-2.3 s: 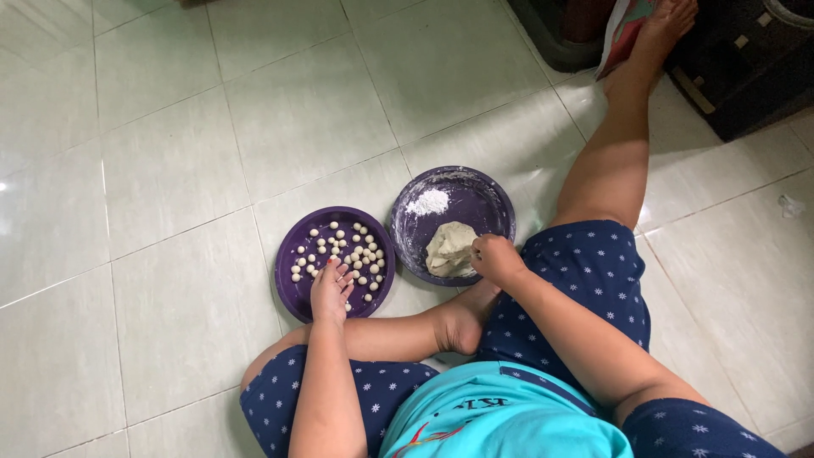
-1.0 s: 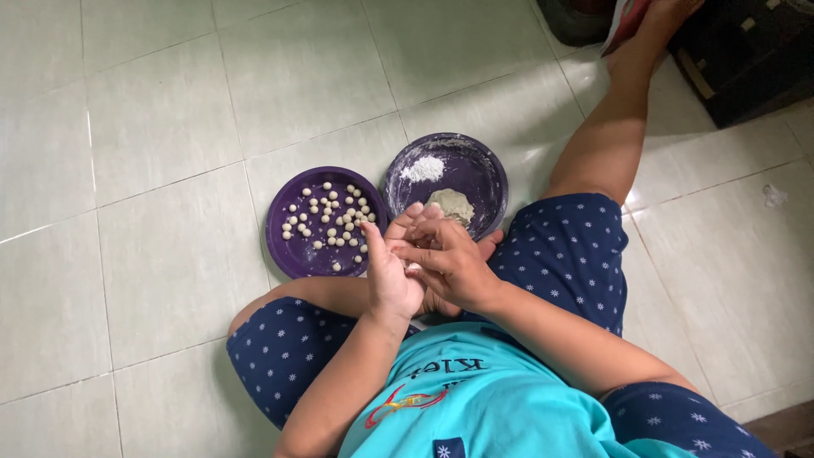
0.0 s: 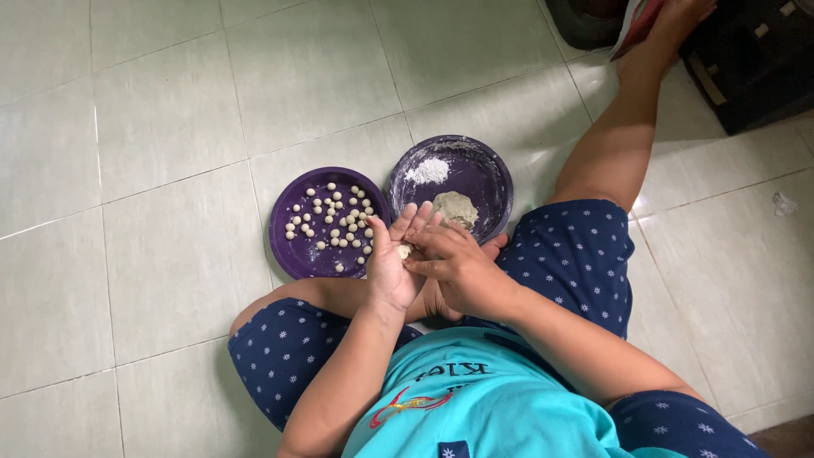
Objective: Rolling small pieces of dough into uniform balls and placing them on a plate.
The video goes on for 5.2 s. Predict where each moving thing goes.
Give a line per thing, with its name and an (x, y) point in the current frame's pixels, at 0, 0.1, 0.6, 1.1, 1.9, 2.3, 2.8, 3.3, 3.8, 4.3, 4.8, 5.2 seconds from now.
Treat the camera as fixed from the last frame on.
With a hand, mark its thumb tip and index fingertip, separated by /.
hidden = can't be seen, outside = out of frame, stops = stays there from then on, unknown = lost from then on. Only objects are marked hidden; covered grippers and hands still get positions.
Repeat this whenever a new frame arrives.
small dough piece: (404, 252) (403, 250) hidden hidden (424, 225) (428, 222) (429, 218) (413, 223) (424, 220) (435, 216) (419, 223) (429, 217)
left hand: (366, 219)/(413, 204) (364, 218)/(411, 201) (360, 203)/(392, 160) (350, 206)/(381, 160) (387, 202)/(393, 165) (389, 207)/(401, 171) (385, 205)/(403, 165) (357, 201)/(378, 165) (384, 207)/(414, 182) (399, 207)/(418, 178) (387, 204)/(417, 181) (395, 205)/(413, 178)
right hand: (430, 265)/(403, 265) (435, 261)/(409, 264) (453, 242)/(405, 181) (464, 208)/(404, 162) (482, 218)/(411, 169) (474, 202)/(414, 158) (464, 192)/(416, 156) (452, 215)/(393, 174) (455, 236)/(379, 191) (472, 195)/(414, 158) (454, 214)/(394, 179) (464, 193)/(411, 163)

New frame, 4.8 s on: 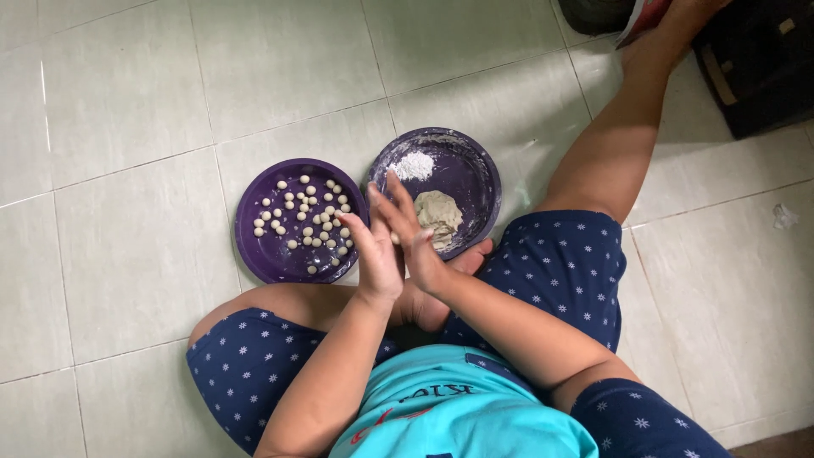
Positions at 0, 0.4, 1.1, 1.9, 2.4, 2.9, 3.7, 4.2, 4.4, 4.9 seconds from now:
small dough piece: (396, 237) (406, 230) (406, 234) (402, 242) (407, 238) (405, 234) (326, 239) (297, 241) (271, 249) hidden
left hand: (360, 216)/(395, 186) (368, 220)/(389, 185) (371, 228)/(387, 186) (370, 244)/(381, 187) (371, 245)/(379, 192) (371, 248)/(377, 189) (345, 217)/(383, 189) (266, 232)/(294, 228) (242, 242)/(264, 235) (246, 239)/(261, 232)
right hand: (433, 232)/(368, 187) (445, 205)/(389, 167) (450, 212)/(393, 169) (463, 242)/(390, 173) (467, 233)/(401, 179) (461, 249)/(400, 187) (427, 269)/(383, 198) (458, 220)/(444, 209) (476, 183)/(469, 187) (469, 189)/(465, 194)

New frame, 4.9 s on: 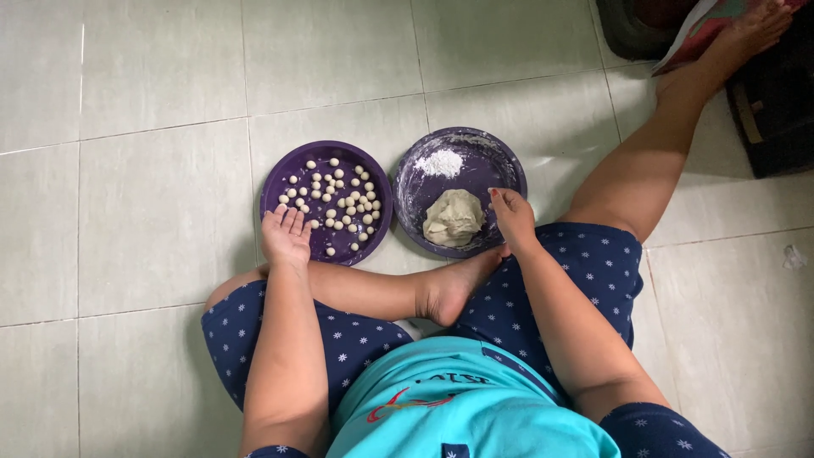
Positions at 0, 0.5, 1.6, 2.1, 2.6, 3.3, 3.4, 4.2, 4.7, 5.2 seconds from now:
left hand: (265, 210)/(280, 205) (297, 203)/(302, 202) (321, 201)/(328, 204) (345, 207)/(349, 210) (348, 208)/(352, 210) (352, 212)/(356, 213) (352, 212)/(356, 213) (356, 213)/(359, 214) (354, 214)/(358, 214) (366, 206)/(371, 206)
right hand: (495, 190)/(489, 194) (457, 228)/(465, 206) (462, 224)/(463, 214) (466, 208)/(463, 205) (467, 216)/(464, 210) (470, 218)/(471, 205) (470, 214)/(469, 203) (477, 222)/(471, 217) (484, 219)/(490, 215) (487, 207)/(477, 202)

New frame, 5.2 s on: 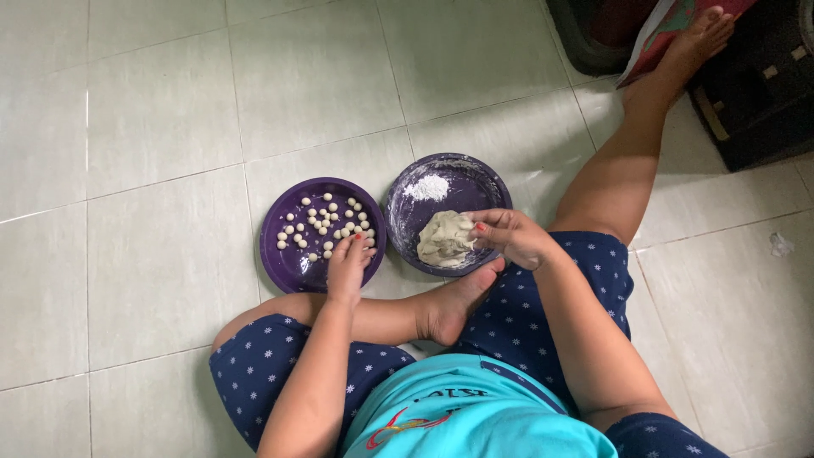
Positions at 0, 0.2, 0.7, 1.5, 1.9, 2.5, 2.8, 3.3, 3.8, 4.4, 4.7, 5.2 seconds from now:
small dough piece: (469, 235) (430, 261) (408, 271) (432, 269) hidden hidden hidden (445, 266) (433, 268) (435, 264) (436, 262) hidden
left hand: (362, 234)/(367, 234) (368, 215)/(407, 210) (357, 220)/(409, 208) (366, 231)/(412, 188) (359, 240)/(389, 188) (389, 252)/(412, 193) (369, 246)/(392, 186) (385, 244)/(403, 192) (362, 240)/(384, 186) (382, 249)/(399, 202) (375, 250)/(394, 201) (381, 245)/(400, 197)
right hand: (477, 226)/(467, 221) (441, 258)/(430, 250) (425, 264)/(394, 257) (460, 257)/(409, 182) (495, 273)/(418, 184) (515, 234)/(465, 149) (510, 260)/(461, 166) (489, 273)/(447, 181) (472, 265)/(436, 189) (486, 286)/(431, 204) (477, 256)/(433, 185) (483, 276)/(431, 192)

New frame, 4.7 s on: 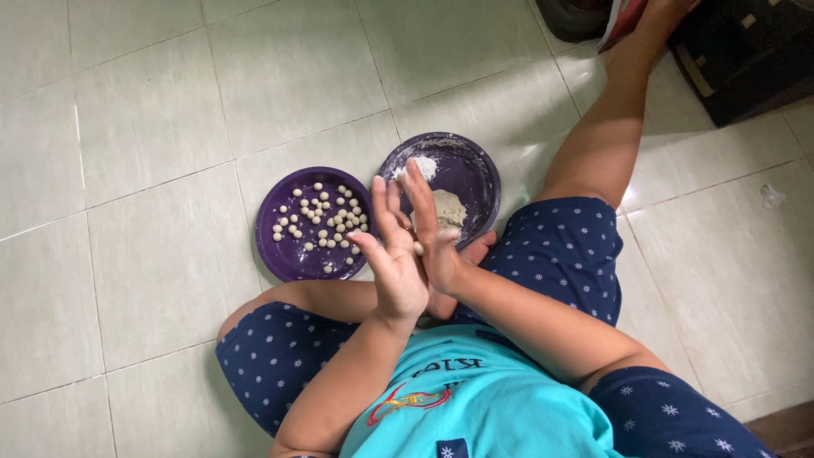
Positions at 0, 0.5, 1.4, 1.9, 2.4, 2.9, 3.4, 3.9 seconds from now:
left hand: (356, 242)/(373, 192) (361, 236)/(378, 187) (356, 228)/(376, 178) (370, 232)/(390, 181) (362, 233)/(385, 178) (351, 228)/(378, 181) (382, 236)/(396, 186) (379, 233)/(405, 190)
right hand: (456, 238)/(407, 171) (461, 257)/(403, 178) (455, 262)/(397, 190) (473, 237)/(416, 158) (466, 248)/(406, 169) (455, 275)/(393, 203) (468, 229)/(417, 161) (468, 256)/(407, 182)

